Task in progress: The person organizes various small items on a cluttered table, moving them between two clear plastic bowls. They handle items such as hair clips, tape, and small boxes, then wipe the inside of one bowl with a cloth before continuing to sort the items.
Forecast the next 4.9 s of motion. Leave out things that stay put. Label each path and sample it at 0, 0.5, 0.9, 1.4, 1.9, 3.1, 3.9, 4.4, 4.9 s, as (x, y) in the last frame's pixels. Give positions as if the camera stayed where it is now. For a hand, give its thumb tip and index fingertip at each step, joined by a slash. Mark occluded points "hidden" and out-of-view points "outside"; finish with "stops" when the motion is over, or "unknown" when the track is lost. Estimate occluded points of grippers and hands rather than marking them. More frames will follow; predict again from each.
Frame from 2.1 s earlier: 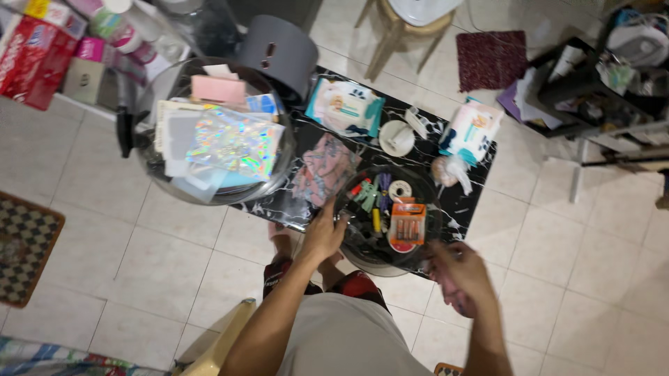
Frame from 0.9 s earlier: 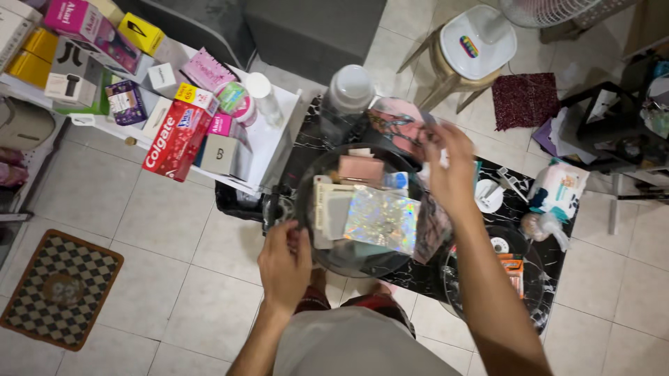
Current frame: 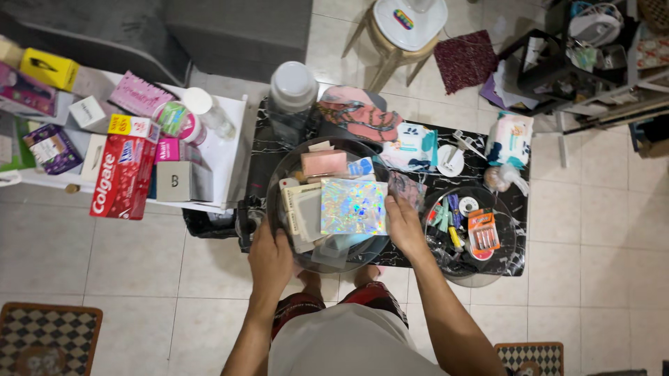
clear plastic bowl: (329, 205) (376, 222) (464, 255) (464, 247) (472, 246) (505, 249) stops
holographic pouch: (353, 207) (353, 207) (353, 207) (353, 207) (353, 207) (534, 268) (398, 244) (414, 237) (414, 237)
small pink and grey rag: (408, 191) (408, 191) (408, 191) (408, 191) (408, 191) (408, 191) (416, 166) (398, 145) (393, 152)
stack of white translucent sheets: (309, 216) (309, 216) (309, 216) (309, 216) (309, 216) (309, 216) (309, 216) (309, 216) (554, 251)
left hand: (278, 230)/(272, 210) (323, 246)/(316, 225) (416, 267)/(404, 238) (421, 262)/(411, 236) (432, 258)/(402, 237) (487, 294)/(478, 279) (405, 186)/(399, 162) (401, 184)/(395, 159) (504, 269)/(504, 228)
right hand: (390, 200)/(385, 199) (440, 225)/(428, 225) (516, 264)/(495, 261) (511, 254)/(493, 254) (522, 251)/(504, 238) (529, 264)/(530, 266) (408, 247)/(409, 238) (504, 268)/(504, 250) (526, 257)/(541, 244)

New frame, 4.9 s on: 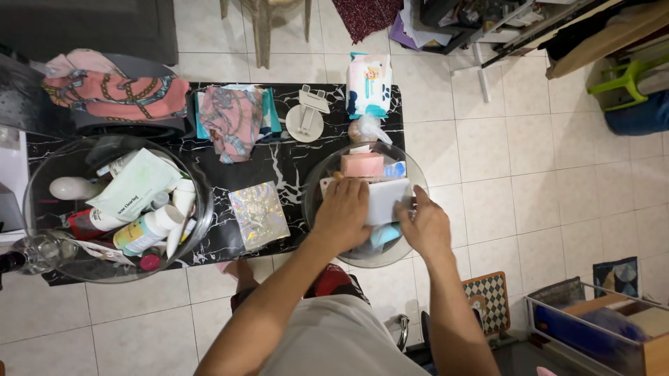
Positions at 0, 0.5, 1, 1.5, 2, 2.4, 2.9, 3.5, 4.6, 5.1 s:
stack of white translucent sheets: (383, 202) (360, 189) (234, 225) (196, 232) (260, 288) (243, 213) (246, 211) (228, 212) stops
clear plastic sleeve: hidden hidden (362, 216) (362, 216) (362, 216) (362, 216) (386, 209) (254, 172) (232, 185) (232, 185)
cream boxes with oval labels: hidden hidden hidden (344, 205) (344, 205) (344, 205) (344, 205) (344, 205) (281, 204) (238, 184)
left hand: (372, 227)/(363, 183) (356, 225)/(363, 209) (230, 232)/(262, 250) (217, 235)/(243, 231) (274, 310)/(273, 288) (255, 227)/(250, 226) (253, 225)/(232, 222) (244, 237)/(236, 227) (285, 240)/(264, 185) (202, 162)/(195, 138)
right hand: (401, 207)/(417, 190) (419, 185)/(401, 171) (306, 196)/(305, 195) (252, 219)/(255, 211) (287, 303)/(281, 279) (325, 227)/(329, 208) (389, 215)/(404, 199) (270, 204)/(275, 192) (362, 217)/(359, 209) (388, 224)/(387, 216)

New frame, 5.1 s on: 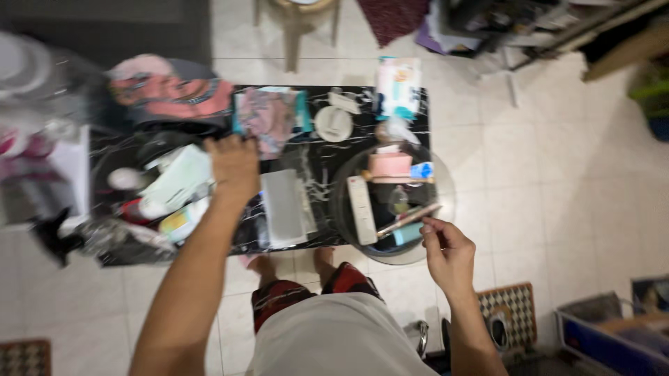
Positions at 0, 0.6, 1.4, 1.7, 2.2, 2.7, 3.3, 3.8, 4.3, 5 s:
cream boxes with oval labels: (287, 180) (246, 159) stops
small pink box: (390, 165) (392, 168) (264, 241) (260, 238) (253, 235) (248, 233) stops
white remote control: (362, 210) (362, 210) (362, 210) (362, 210) (375, 207) (305, 217) (265, 212) stops
light blue tube with black cap: (405, 234) (405, 234) (405, 234) (405, 234) (405, 234) (405, 234) (405, 234) (406, 242) (406, 231) (288, 181)
left hand: (248, 163)/(243, 140) (335, 216)/(325, 185) (282, 249)/(271, 236) (252, 240)/(252, 223) (278, 244)/(266, 220) (280, 263)/(268, 245) (317, 257)/(308, 243) (389, 257)/(387, 243) (351, 252)/(347, 239) (303, 210)/(280, 192)
right hand: (427, 227)/(426, 219) (397, 178)/(407, 157) (298, 270)/(303, 240) (362, 225)/(368, 218) (377, 215)/(385, 208) (319, 231)/(327, 229) (357, 237)/(354, 226) (411, 248)/(405, 231) (406, 244)/(405, 211) (284, 188)/(295, 190)

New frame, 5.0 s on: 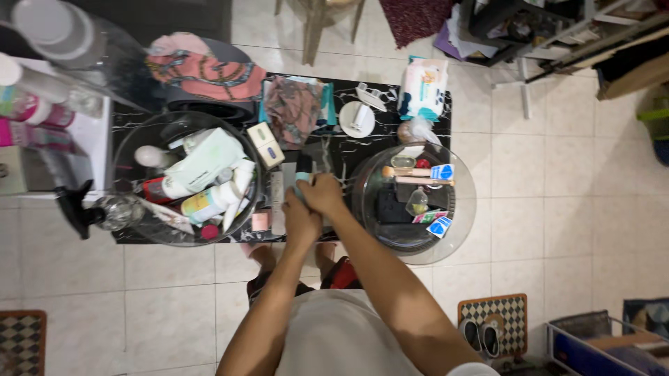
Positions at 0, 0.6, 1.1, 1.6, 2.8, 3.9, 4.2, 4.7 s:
green, pink and blue sachets: (434, 221) (434, 221) (428, 224) (389, 236) (279, 203) (275, 191) stops
makeup brush pack with blue label: (421, 174) (421, 174) (421, 174) (421, 174) (319, 184) (305, 190) stops
left hand: (315, 205)/(293, 186) (311, 200)/(298, 174) (374, 223)/(364, 203) (396, 230)/(403, 222) (281, 209)/(280, 205) (296, 199)/(279, 172) (335, 201)/(326, 181) (394, 175)/(392, 171)
right hand: (297, 183)/(307, 185) (444, 232)/(455, 204) (435, 232)/(431, 216) (416, 230)/(416, 221) (316, 214)/(328, 211) (318, 208)/(321, 192) (426, 192)/(426, 185) (403, 160)/(415, 161)

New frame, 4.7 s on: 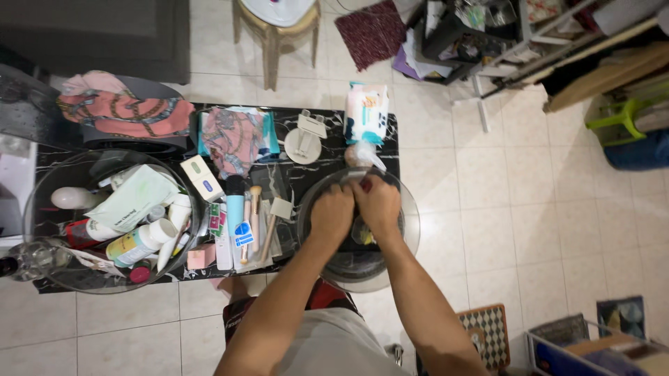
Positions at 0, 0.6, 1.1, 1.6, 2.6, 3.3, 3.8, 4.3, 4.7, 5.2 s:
small clear glass bottle: (362, 232) (358, 229) (357, 230) (321, 252) (234, 275) hidden hidden hidden hidden hidden
dark pouch with metal ring: (354, 214) (354, 214) (367, 214) (390, 202) (257, 185) (245, 181) (245, 181) (245, 181) hidden hidden
black phone case with yellow strap: (352, 238) (352, 238) (352, 238) (352, 238) (352, 238) (352, 238) (348, 232) (348, 233) (235, 202) (236, 202)
left hand: (345, 197)/(343, 193) (353, 236)/(346, 220) (369, 234)/(353, 216) (336, 259)/(322, 238) (245, 279)/(232, 261) (259, 205)/(256, 183) (273, 219)/(256, 189) (286, 257)/(268, 233) (222, 225)/(208, 211) (236, 226)/(221, 207)
right hand: (352, 182)/(364, 182) (403, 210)/(400, 198) (383, 241)/(380, 200) (396, 212)/(399, 210) (262, 213)/(268, 188) (273, 279)/(274, 263) (359, 239)/(371, 217) (358, 229)/(359, 230) (246, 210)/(253, 213) (295, 231)/(296, 224)

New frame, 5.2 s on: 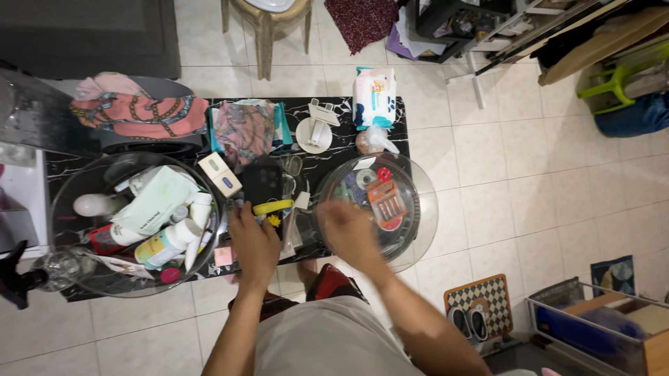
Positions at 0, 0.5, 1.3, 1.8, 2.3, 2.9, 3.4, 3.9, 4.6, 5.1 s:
clear plastic bowl: (378, 212) (378, 212) (378, 212) (378, 212) (378, 212) (373, 211) (384, 202) (301, 240) (203, 339) (116, 365)
small pink and grey rag: (245, 132) (245, 132) (245, 132) (245, 132) (245, 132) (245, 132) (245, 132) (245, 132) (272, 127) (270, 95)
small red flower ornament: (384, 174) (385, 181) (399, 198) (357, 230) (269, 161) (274, 171) stops
small white paper slip: (364, 163) hidden hidden (265, 201) (252, 202) (266, 207) stops
left hand: (267, 217)/(251, 200) (374, 175)/(372, 162) (371, 175)/(366, 170) (265, 203)/(262, 203) (255, 213)/(243, 195) (316, 225)/(304, 216) (337, 216)/(323, 197) (268, 307)/(235, 278) outside outside
right hand: (326, 217)/(325, 210) (385, 190)/(389, 177) (399, 198)/(398, 191) (355, 227)/(353, 224) (267, 158)/(269, 159) (398, 177)/(408, 164) (435, 202)/(431, 194) (385, 155)/(376, 161) (280, 111)/(288, 93) (281, 64)/(282, 48)

